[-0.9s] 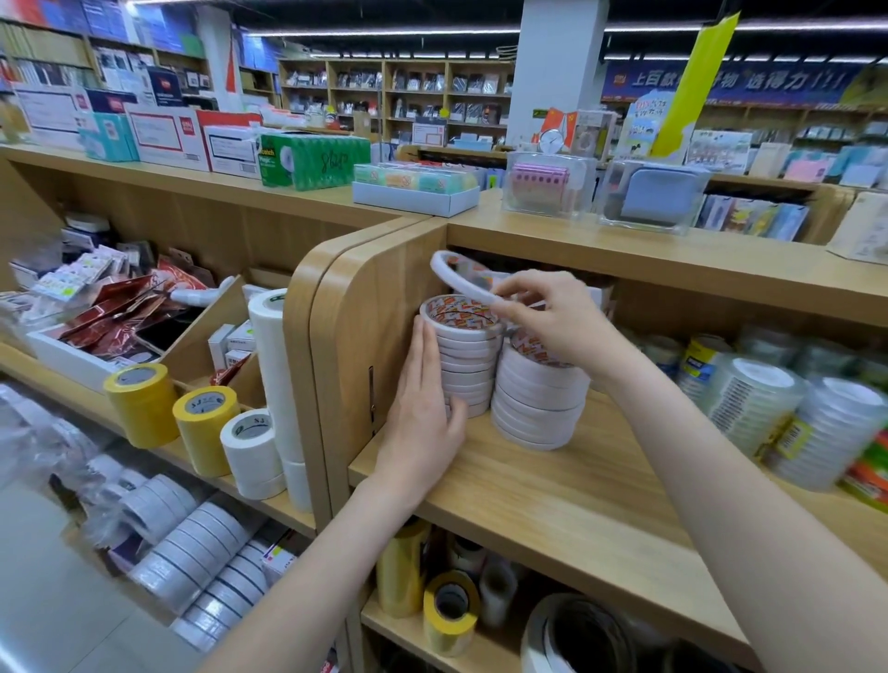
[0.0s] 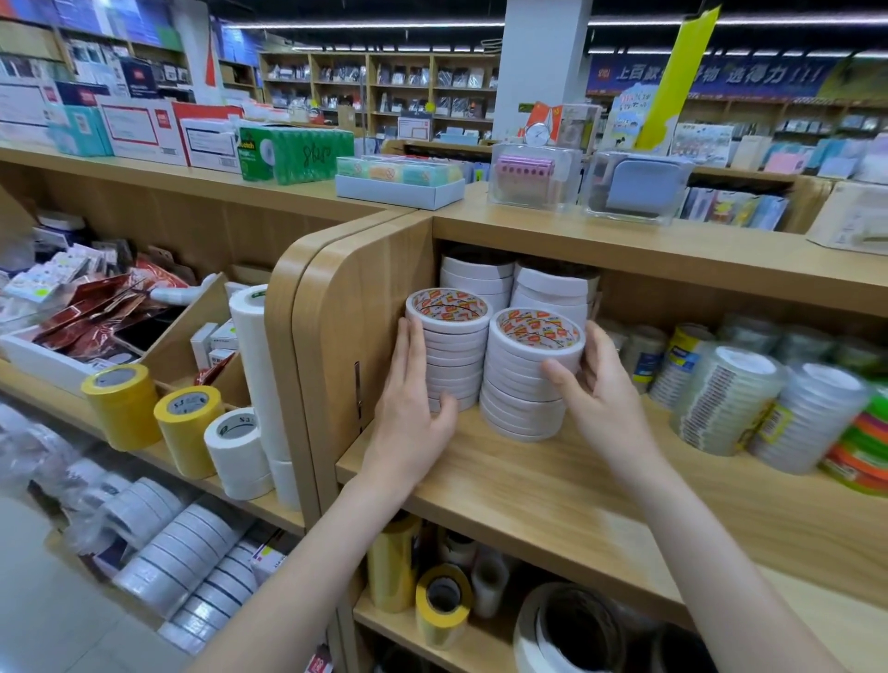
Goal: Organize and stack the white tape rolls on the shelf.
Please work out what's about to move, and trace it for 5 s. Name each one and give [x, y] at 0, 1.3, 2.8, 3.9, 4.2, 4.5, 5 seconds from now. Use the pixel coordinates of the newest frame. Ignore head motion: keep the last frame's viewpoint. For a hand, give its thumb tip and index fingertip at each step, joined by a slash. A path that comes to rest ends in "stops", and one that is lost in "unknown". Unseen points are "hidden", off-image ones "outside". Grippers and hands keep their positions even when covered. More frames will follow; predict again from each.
white tape roll with orange patterned core: [558, 276] [558, 276] [558, 276] [558, 276] [558, 276] [560, 277] [650, 297]
left hand: [449, 387]/[413, 309] [435, 392]/[398, 332] [503, 302]/[484, 281] [532, 304]/[523, 277] [504, 300]/[525, 274] [491, 296]/[526, 276] [540, 285]/[546, 274]
right hand: [535, 359]/[574, 315] [515, 429]/[557, 378] [573, 309]/[573, 283] [600, 317]/[594, 281] [593, 317]/[587, 268] [590, 311]/[588, 284] [686, 336]/[687, 306]

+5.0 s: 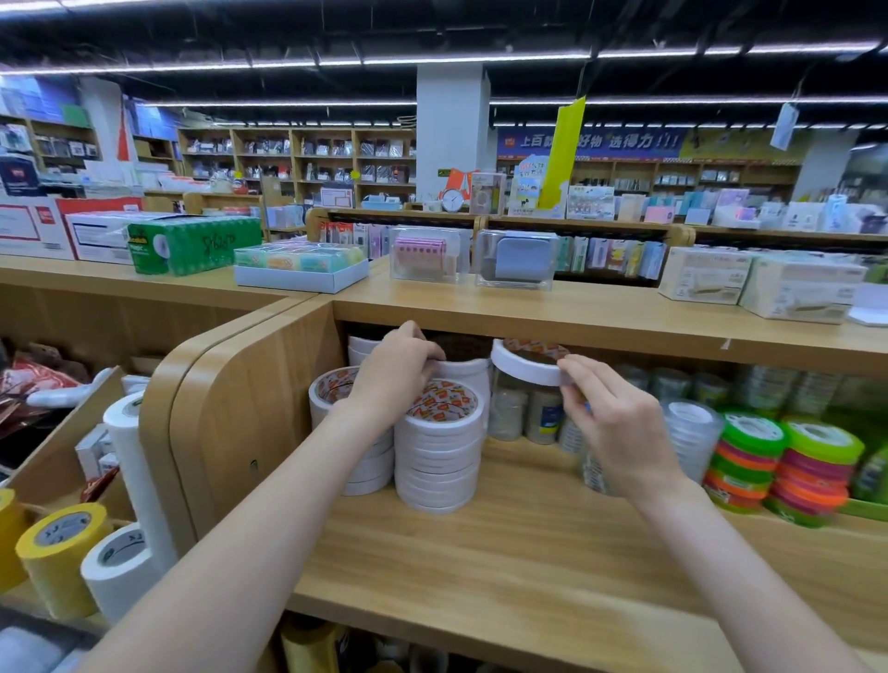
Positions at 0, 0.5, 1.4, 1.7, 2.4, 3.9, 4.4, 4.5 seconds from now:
white tape roll with orange patterned core: [531, 362] [458, 357] [442, 403] [437, 399] [438, 398] [458, 359] [456, 353] [454, 353]
white tape roll with orange patterned core: [375, 344] [380, 351] [349, 386] stops
left hand: [440, 356]/[446, 344] [351, 375]/[357, 365] [394, 418]/[401, 380] [407, 431]/[392, 384] [411, 498]/[396, 421] [376, 447]/[390, 400] [394, 396]/[403, 361] [406, 387]/[411, 348]
right hand: [569, 392]/[564, 365] [495, 390]/[486, 360] [473, 432]/[471, 394] [467, 410]/[468, 391] [442, 436]/[476, 379] [481, 395]/[479, 383] [477, 366]/[497, 340] [478, 373]/[490, 348]

